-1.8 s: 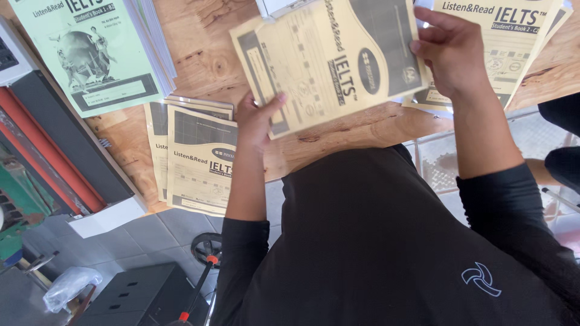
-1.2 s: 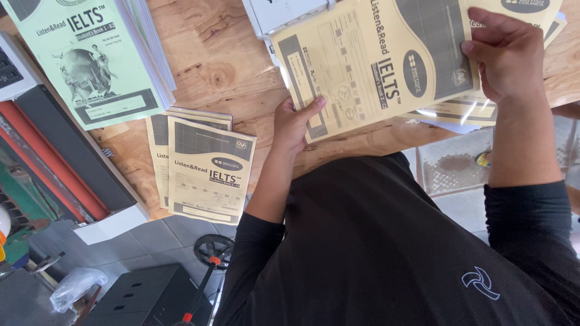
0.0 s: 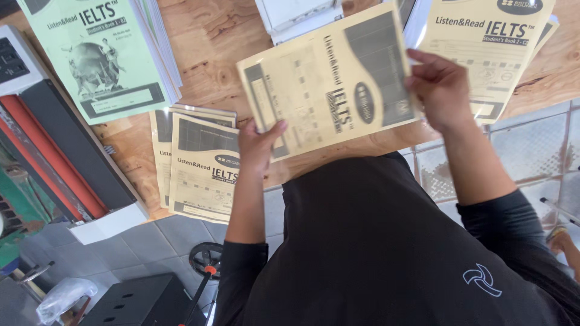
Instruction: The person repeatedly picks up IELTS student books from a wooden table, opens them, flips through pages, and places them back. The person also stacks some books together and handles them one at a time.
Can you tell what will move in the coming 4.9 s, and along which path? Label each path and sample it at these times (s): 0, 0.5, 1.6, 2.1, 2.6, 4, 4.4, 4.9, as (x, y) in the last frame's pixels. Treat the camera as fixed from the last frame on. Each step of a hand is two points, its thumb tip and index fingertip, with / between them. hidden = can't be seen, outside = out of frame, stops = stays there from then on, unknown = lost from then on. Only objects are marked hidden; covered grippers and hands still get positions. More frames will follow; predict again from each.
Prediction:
yellow IELTS student book: (328, 81) (287, 88) (292, 84) (217, 160) (183, 172) stops
yellow IELTS student book: (480, 45) (480, 45) (480, 45) (480, 45) (480, 45) (565, 86) (546, 75) (439, 174)
left hand: (286, 123)/(281, 115) (248, 126)/(243, 118) (250, 117)/(238, 96) (198, 209)/(184, 194) (216, 165)/(198, 159) (442, 75)/(437, 45) (423, 64)/(436, 26) (315, 132)/(310, 101)
right hand: (409, 80)/(410, 55) (362, 82)/(369, 52) (369, 69)/(363, 40) (303, 131)/(291, 103) (484, 84)/(495, 72) (458, 122)/(471, 106) (481, 117)/(498, 100) (435, 100)/(436, 80)

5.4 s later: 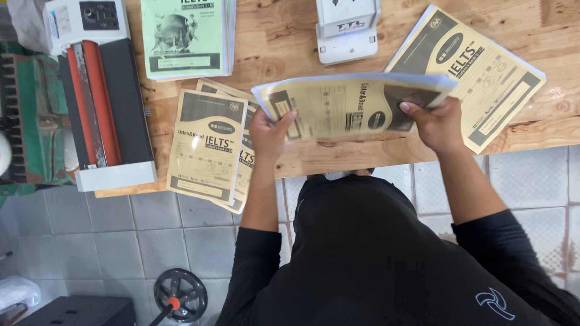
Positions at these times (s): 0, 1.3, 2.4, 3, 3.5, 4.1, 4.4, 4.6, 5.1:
yellow IELTS student book: (353, 107) (360, 129) (366, 116) (362, 103) (361, 124) (363, 106) (354, 94) (340, 101) (344, 107)
left hand: (294, 118)/(285, 103) (309, 141)/(299, 127) (313, 126)/(301, 113) (309, 124)/(299, 109) (311, 130)/(299, 113) (311, 118)/(302, 109) (350, 136)/(311, 101) (364, 148)/(321, 110) (362, 139)/(315, 108)
right hand: (403, 105)/(404, 98) (402, 132)/(416, 118) (400, 121)/(405, 111) (403, 118)/(406, 120) (396, 127)/(421, 98) (399, 116)/(402, 112) (359, 140)/(362, 128) (344, 164)/(356, 124) (349, 134)/(349, 68)

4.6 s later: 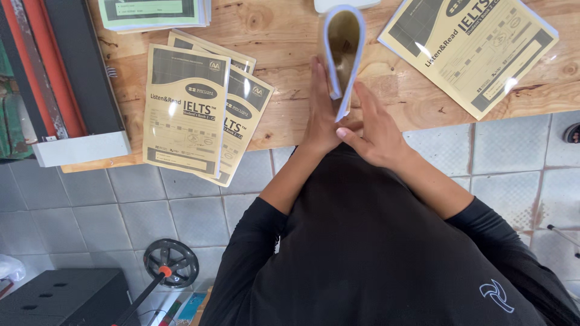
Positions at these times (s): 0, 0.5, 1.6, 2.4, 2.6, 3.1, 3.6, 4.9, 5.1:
yellow IELTS student book: (343, 54) (350, 61) (342, 62) (355, 37) (364, 27) (352, 29) (364, 29) (379, 42) (397, 66)
left hand: (364, 111)/(319, 66) (363, 101)/(311, 64) (356, 89)/(309, 54) (307, 50)/(302, 33) (313, 53)/(293, 32) (309, 50)/(286, 28) (311, 54)/(288, 33) (305, 69)/(293, 49) (298, 68)/(275, 40)
right hand: (343, 130)/(358, 83) (357, 94)/(360, 8) (329, 60)/(317, 5) (394, 27)/(394, 19) (384, 42)/(395, 29) (382, 33)/(386, 24) (381, 46)/(406, 19) (393, 61)/(402, 48) (416, 75)/(421, 69)

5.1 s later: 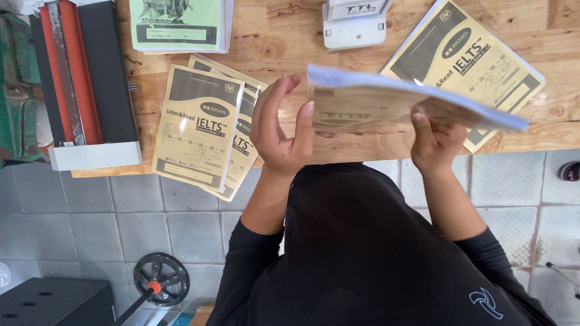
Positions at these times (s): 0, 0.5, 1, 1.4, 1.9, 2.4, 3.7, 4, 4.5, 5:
yellow IELTS student book: (399, 104) (430, 133) (449, 133) (464, 125) (459, 121) (451, 131) (437, 135) (438, 136) (431, 137) (450, 119)
left hand: (309, 103)/(290, 79) (337, 123)/(325, 118) (357, 164)/(354, 146) (379, 151)/(364, 90) (371, 147)/(369, 121) (352, 124)/(350, 92) (373, 136)/(362, 118) (366, 147)/(354, 144) (353, 128)/(345, 114) (362, 112)/(361, 110)
right hand: (416, 114)/(421, 108) (428, 131)/(439, 127) (448, 126)/(449, 125) (444, 128)/(465, 115) (444, 126)/(462, 113) (441, 131)/(461, 117) (434, 137)/(444, 131) (434, 137)/(446, 129) (433, 135)/(441, 129) (437, 132)/(453, 121)

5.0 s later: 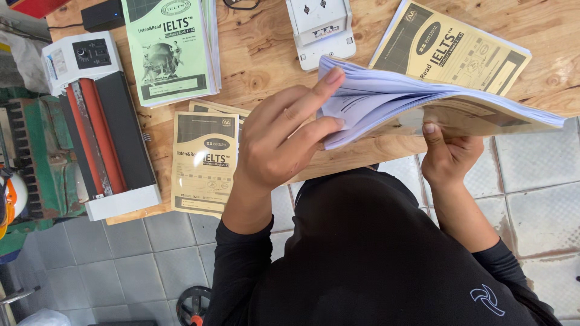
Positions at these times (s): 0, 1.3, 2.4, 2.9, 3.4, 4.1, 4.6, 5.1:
yellow IELTS student book: (430, 107) (426, 108) (431, 103) (428, 117) (418, 123) (413, 114) stops
left hand: (332, 118)/(329, 117) (340, 129)/(338, 129) (331, 140)/(331, 125) (331, 115)/(327, 103) (320, 110)/(324, 114) (330, 85)/(317, 64) (326, 82)/(313, 56) (328, 81)/(316, 59)
right hand: (429, 122)/(445, 108) (428, 128)/(438, 119) (432, 123)/(448, 108) (440, 125)/(449, 116) (433, 131)/(446, 133) (429, 132)/(432, 131) (430, 129)/(433, 126) (431, 130)/(436, 126)

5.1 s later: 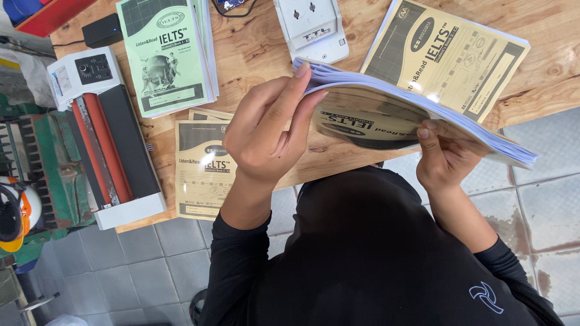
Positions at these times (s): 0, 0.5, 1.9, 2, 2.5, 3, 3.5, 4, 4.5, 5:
yellow IELTS student book: (408, 112) (410, 109) (430, 115) (430, 118) (428, 150) (356, 193) (241, 183) outside (99, 24) (106, 38)
left hand: (318, 87)/(304, 68) (318, 87)/(304, 68) (313, 102)/(318, 77) (326, 107)/(324, 81) (345, 127)/(329, 123) (287, 159)/(280, 137) (152, 164)/(157, 149) outside outside (6, 14)/outside
right hand: (425, 129)/(430, 124) (423, 130)/(429, 124) (432, 130)/(446, 116) (434, 133)/(447, 121) (435, 163)/(450, 155) (378, 206)/(382, 200) (274, 197)/(279, 189) (186, 22)/(189, 13) (161, 55)/(163, 45) (169, 61)/(171, 52)

